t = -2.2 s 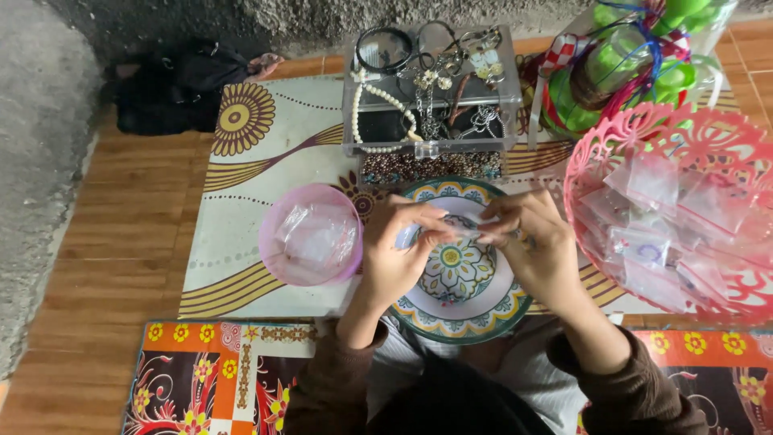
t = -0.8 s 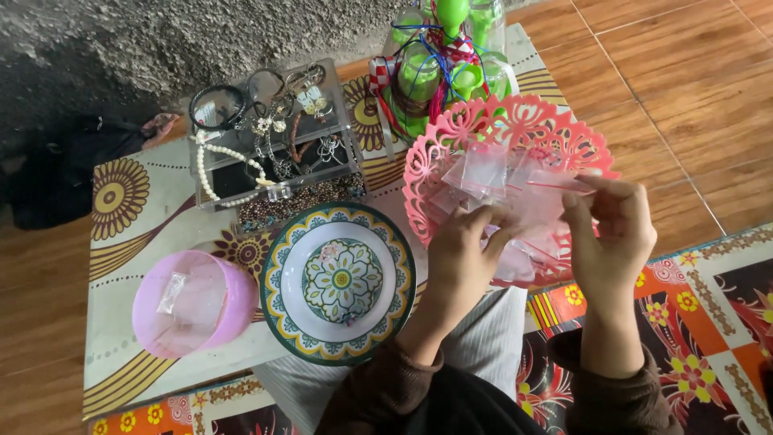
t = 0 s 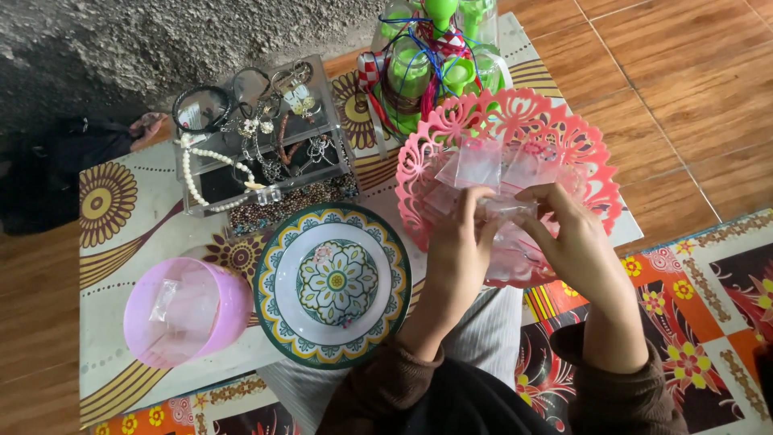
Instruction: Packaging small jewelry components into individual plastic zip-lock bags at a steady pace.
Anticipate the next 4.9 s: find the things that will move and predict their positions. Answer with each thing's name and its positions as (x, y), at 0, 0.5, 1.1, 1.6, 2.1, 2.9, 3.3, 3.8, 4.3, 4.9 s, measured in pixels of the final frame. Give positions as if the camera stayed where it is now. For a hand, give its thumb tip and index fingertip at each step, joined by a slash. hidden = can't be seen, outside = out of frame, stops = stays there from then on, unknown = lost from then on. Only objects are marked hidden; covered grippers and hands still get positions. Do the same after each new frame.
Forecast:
small clear zip-lock bag: (507, 210) (517, 224) (537, 231) stops
small clear zip-lock bag: hidden hidden hidden hidden hidden (294, 270) (326, 282) (293, 266) (306, 271) (293, 289)
left hand: (499, 227)/(493, 195) (500, 240)/(503, 210) (294, 311)/(293, 314) (174, 330)/(163, 318) (173, 328)/(157, 308) (328, 309)/(289, 249) (340, 322)/(318, 253) (302, 290)/(284, 232) (285, 286)/(311, 239) (256, 308)/(316, 251)
right hand: (519, 222)/(527, 198) (527, 214)/(536, 185) (332, 286)/(324, 289) (214, 316)/(202, 301) (228, 301)/(230, 280) (316, 255)/(304, 218) (342, 254)/(323, 220) (332, 245)/(317, 221) (309, 271)/(299, 266) (295, 289)/(293, 285)

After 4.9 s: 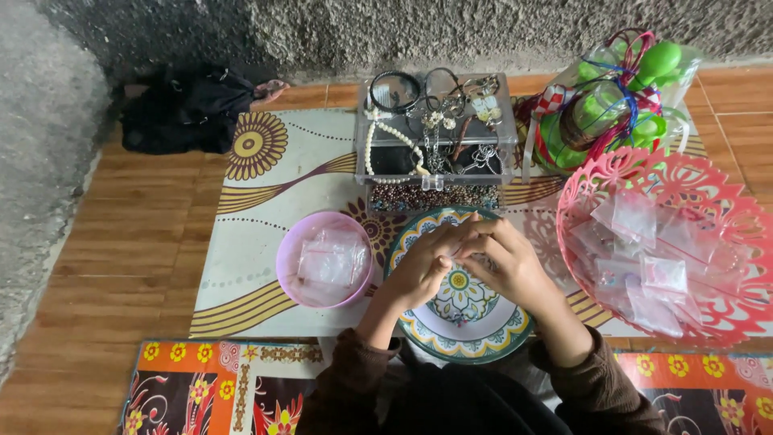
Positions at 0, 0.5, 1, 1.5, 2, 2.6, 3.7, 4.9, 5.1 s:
small clear zip-lock bag: (461, 251) (461, 246) (456, 245) (437, 234) (438, 234) (439, 237) (448, 237) (454, 241) (441, 238)
tiny pink jewelry piece: hidden hidden hidden hidden (462, 249) (477, 230) hidden hidden hidden
left hand: (447, 256)/(484, 226) (462, 258)/(481, 214) (456, 262)/(462, 205) (450, 251)/(434, 201) (456, 253)/(435, 201) (459, 255)/(439, 201) (459, 257)/(442, 204) (463, 258)/(451, 207) (453, 256)/(435, 203)
right hand: (456, 253)/(459, 248) (470, 251)/(467, 249) (467, 260)/(463, 241) (457, 251)/(454, 236) (464, 246)/(462, 236) (483, 230)/(488, 217) (456, 262)/(464, 243) (489, 218)/(481, 210) (470, 236)/(456, 222)

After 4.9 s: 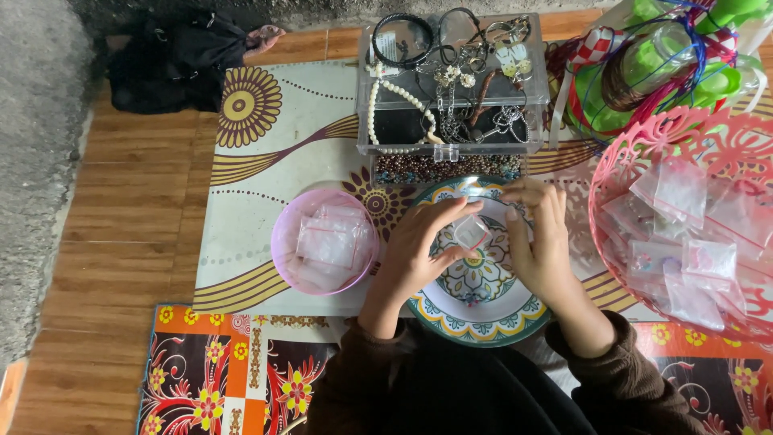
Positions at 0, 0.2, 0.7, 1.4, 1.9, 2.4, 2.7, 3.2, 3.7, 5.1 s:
small clear zip-lock bag: (470, 232) (455, 230) (450, 238) (470, 219) (490, 196) (498, 216) (497, 216) (490, 218) (490, 221) (493, 229)
left hand: (480, 249)/(467, 194) (468, 250)/(448, 190) (445, 247)/(430, 181) (479, 252)/(466, 240) (502, 234)/(480, 230) (485, 230)/(482, 227) (487, 230)/(486, 217) (474, 213)/(476, 211) (479, 214)/(478, 214) (479, 222)/(479, 201)
right hand: (512, 203)/(503, 195) (489, 222)/(473, 207) (461, 262)/(470, 249) (470, 243)/(477, 228) (493, 238)/(499, 235) (501, 222)/(502, 196) (497, 218)/(497, 210) (502, 215)/(500, 210) (502, 216)/(501, 213) (501, 223)/(505, 213)

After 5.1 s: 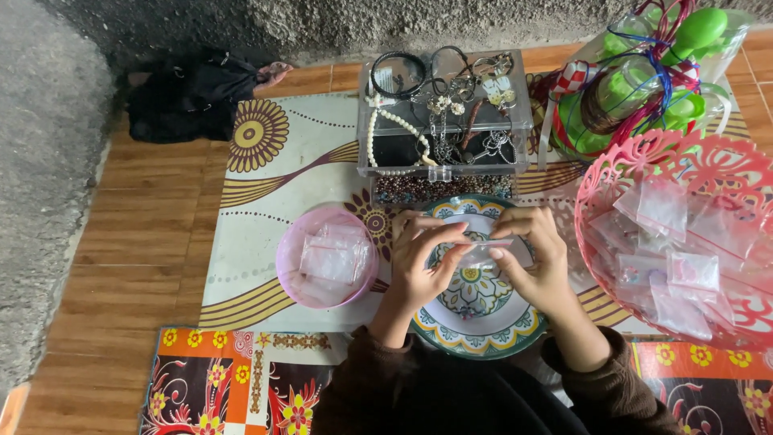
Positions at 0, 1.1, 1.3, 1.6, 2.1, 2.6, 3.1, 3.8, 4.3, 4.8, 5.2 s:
small clear zip-lock bag: (482, 249) (487, 246) (497, 224) (484, 214) (483, 210) (479, 220) (476, 238) (475, 238) (495, 253) (681, 278) (715, 295)
left hand: (469, 243)/(468, 223) (490, 257)/(480, 206) (483, 242)/(469, 195) (475, 237)/(452, 191) (477, 240)/(468, 203) (476, 238)/(471, 207) (475, 250)/(470, 222) (474, 242)/(458, 243) (506, 272)/(484, 266) (657, 312)/(678, 270) (718, 326)/(716, 291)
right hand: (490, 243)/(493, 234) (504, 236)/(506, 233) (510, 221)/(544, 196) (481, 237)/(480, 208) (485, 237)/(482, 213) (489, 230)/(481, 225) (491, 235)/(493, 226) (484, 246)/(486, 234) (505, 261)/(510, 256) (714, 305)/(753, 276) (752, 312)/outside

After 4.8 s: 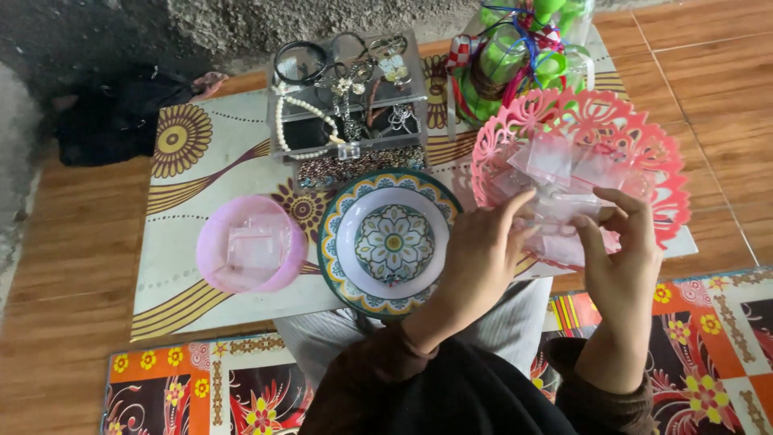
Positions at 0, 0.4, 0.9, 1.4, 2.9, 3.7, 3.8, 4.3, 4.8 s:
small clear zip-lock bag: (565, 211) (600, 224) (573, 212) stops
small clear zip-lock bag: hidden hidden hidden hidden (358, 197) (367, 184) (374, 180) (380, 209) (377, 216)
left hand: (527, 233)/(530, 189) (587, 242)/(583, 212) (523, 245)/(528, 229) (283, 247)/(278, 236) (358, 198)/(344, 177) (390, 225)/(360, 189) (386, 227)/(372, 209) (372, 213)/(368, 221) (393, 229)/(375, 189)
right hand: (579, 223)/(600, 191) (616, 227)/(649, 185) (589, 237)/(586, 240) (325, 248)/(337, 211) (389, 199)/(388, 196) (387, 199)/(393, 196) (380, 206)/(388, 201) (393, 208)/(401, 209) (394, 209)/(398, 217)

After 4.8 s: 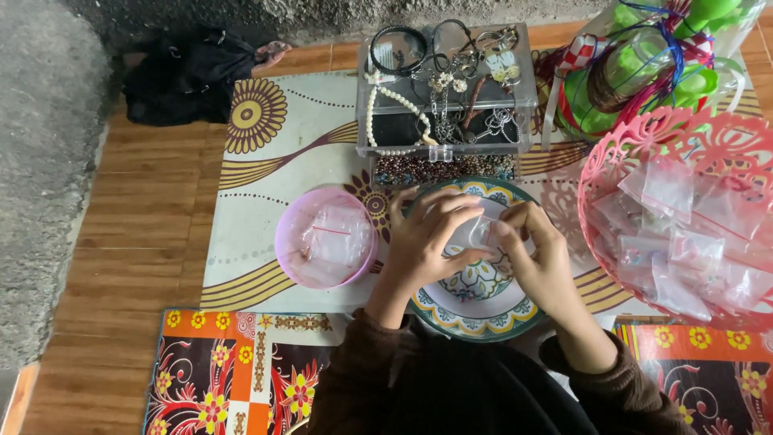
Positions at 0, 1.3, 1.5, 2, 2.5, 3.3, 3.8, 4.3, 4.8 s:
small clear zip-lock bag: (477, 233) (460, 227) (463, 226) (462, 233) (434, 227) (452, 209) (474, 197) (462, 209) (461, 214)
tiny beaded jewelry piece: hidden (499, 227) (490, 223) (476, 216) hidden hidden hidden hidden hidden
left hand: (497, 252)/(485, 207) (485, 248)/(472, 198) (487, 251)/(473, 199) (489, 262)/(475, 205) (422, 233)/(458, 202) (447, 210)/(443, 202) (467, 223)/(457, 203) (450, 210)/(451, 209) (458, 212)/(456, 212)
right hand: (495, 227)/(496, 235) (501, 231)/(507, 220) (487, 233)/(493, 215) (477, 219)/(483, 209) (467, 218)/(462, 209) (464, 221)/(471, 200) (482, 197)/(484, 195) (470, 212)/(473, 208) (467, 214)/(470, 208)

